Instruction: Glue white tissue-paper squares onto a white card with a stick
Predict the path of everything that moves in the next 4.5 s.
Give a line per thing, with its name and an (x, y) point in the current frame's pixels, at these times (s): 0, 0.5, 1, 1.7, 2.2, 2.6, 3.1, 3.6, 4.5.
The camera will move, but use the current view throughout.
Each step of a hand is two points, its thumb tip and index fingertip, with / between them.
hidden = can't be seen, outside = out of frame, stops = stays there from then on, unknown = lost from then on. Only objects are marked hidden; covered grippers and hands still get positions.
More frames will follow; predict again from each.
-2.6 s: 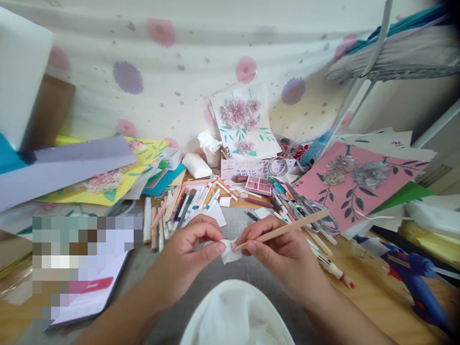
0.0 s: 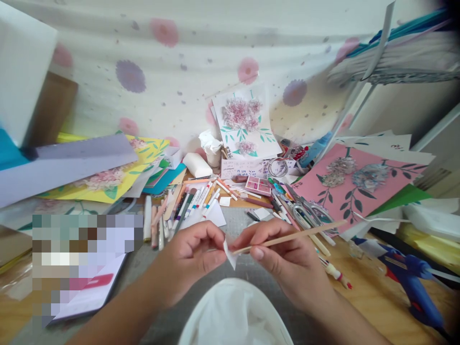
flat wooden stick: (289, 238) (293, 237) (295, 247) (297, 252) (301, 257) (297, 262) (297, 271) (302, 232) (338, 303)
white tissue square: (230, 254) (232, 257) (234, 262) (231, 264) (227, 253) (233, 258) (231, 257) (229, 245) (214, 248)
left hand: (226, 250)/(222, 252) (229, 251)/(227, 256) (232, 252)/(226, 260) (230, 254)/(223, 259) (218, 247)/(209, 259) (225, 249)/(221, 262) (226, 244)/(222, 259) (221, 238)/(220, 252) (210, 245)/(198, 257)
right hand: (250, 251)/(254, 247) (257, 250)/(262, 246) (252, 257)/(257, 254) (249, 258)/(251, 260) (249, 254)/(247, 257) (244, 257)/(239, 264) (242, 259)/(236, 265) (256, 235)/(259, 234) outside

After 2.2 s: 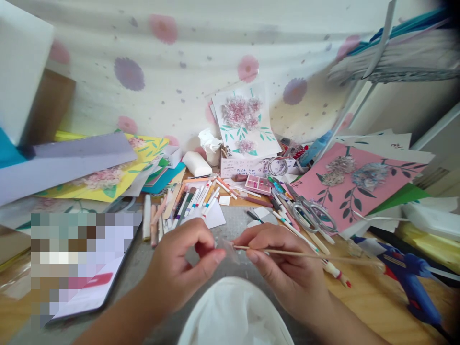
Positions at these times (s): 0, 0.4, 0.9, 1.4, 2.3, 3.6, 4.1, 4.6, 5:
flat wooden stick: (302, 255) (298, 261) (298, 269) (302, 231) (339, 301) (305, 256) (308, 260) (312, 272) (317, 279)
white tissue square: (227, 251) (233, 257) (231, 255) (229, 243) (214, 247) (225, 265) (224, 264) (230, 267) (228, 255)
left hand: (218, 245)/(209, 257) (225, 248)/(221, 260) (226, 243)/(222, 257) (221, 237)/(220, 251) (210, 243)/(198, 256) (227, 254)/(224, 260) (230, 257)/(223, 264) (234, 259)/(221, 257) (226, 258)/(212, 268)
right hand: (249, 253)/(247, 255) (244, 256)/(239, 262) (242, 257)/(236, 264) (256, 233)/(259, 232) outside (253, 263)/(253, 260) (252, 264)/(249, 264) (246, 269)/(240, 272) (248, 260)/(241, 267)

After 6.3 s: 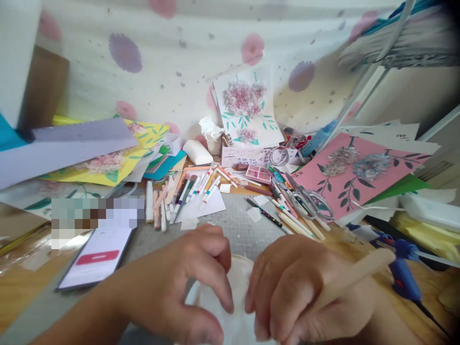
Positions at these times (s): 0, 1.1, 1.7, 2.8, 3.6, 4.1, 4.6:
flat wooden stick: (345, 283) (293, 184) (279, 186) (257, 222) (275, 206) (273, 203) (270, 207)
white tissue square: (189, 222) hidden (191, 219) (211, 219) (224, 229) (226, 229) (227, 227)
left hand: (229, 338)/(233, 321) (206, 232)/(217, 223) (194, 207)/(194, 215) (212, 216)/(209, 220) (221, 225)/(217, 233) (222, 226)/(219, 233) (223, 224)/(220, 229)
right hand: outside (271, 188)/(269, 193) (264, 192)/(264, 194) (231, 227)/(227, 226) (244, 214)/(243, 214) (248, 212)/(249, 213) (244, 218)/(245, 217)

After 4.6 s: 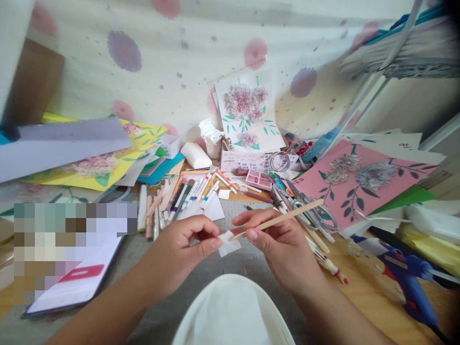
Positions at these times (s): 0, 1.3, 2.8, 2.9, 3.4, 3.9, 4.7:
white tissue square: (229, 243) (232, 239) (229, 232) (227, 233) (215, 227) stops
left hand: (222, 236)/(219, 243) (211, 246)/(231, 255) (217, 242)/(218, 234) (220, 244)/(221, 238) (215, 226)/(209, 238) (218, 233)/(215, 245) (215, 225)/(208, 241)
right hand: (247, 233)/(249, 232) (248, 224)/(249, 225) (250, 225)/(252, 222) (248, 227)/(250, 224) (246, 233)/(249, 233) (240, 240)/(241, 238) (242, 239)/(244, 240)

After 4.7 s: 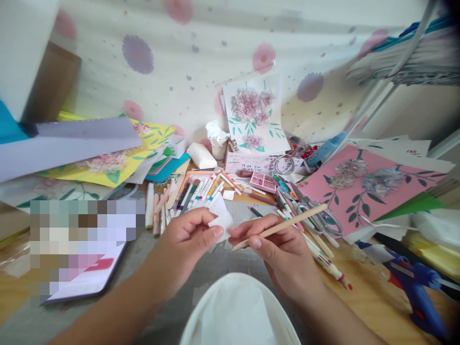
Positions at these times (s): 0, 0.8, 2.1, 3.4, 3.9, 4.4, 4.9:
flat wooden stick: (280, 227) (282, 221) (274, 207) (259, 216) outside (459, 277) (408, 263)
paper bowl with red print: (239, 314) (239, 314) (239, 314) (239, 314) outside (333, 244) (313, 240)
left hand: (223, 224)/(215, 239) (221, 223)/(217, 237) (212, 226)/(219, 230) (233, 235)/(229, 235) (137, 278)/(133, 279) (211, 262)/(213, 269) (262, 319)/(267, 272)
right hand: (250, 238)/(252, 239) (255, 229)/(258, 230) (263, 222)/(262, 224) (239, 231)/(241, 233) outside (397, 290)/(391, 286) (363, 276)/(354, 271)

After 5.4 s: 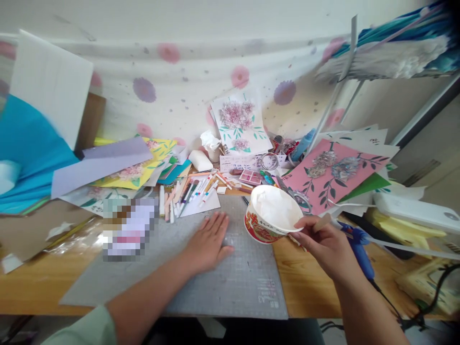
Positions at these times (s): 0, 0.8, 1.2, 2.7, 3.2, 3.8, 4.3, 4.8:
flat wooden stick: (321, 223) (335, 248) (335, 243) (268, 269) (257, 263) (238, 181) (211, 169) (223, 182)
paper bowl with red print: (272, 215) (273, 228) (275, 226) (234, 246) (225, 241) (225, 178) (201, 176) (203, 177)
left hand: (231, 248)/(228, 220) outside/(217, 344) (223, 339)/(229, 270) outside unknown
right hand: (291, 230)/(294, 231) (297, 255)/(302, 254) (298, 251)/(301, 250) (254, 268)/(254, 271) (249, 263)/(248, 268) (234, 183)/(240, 186) (206, 175)/(210, 175) (223, 186)/(225, 185)

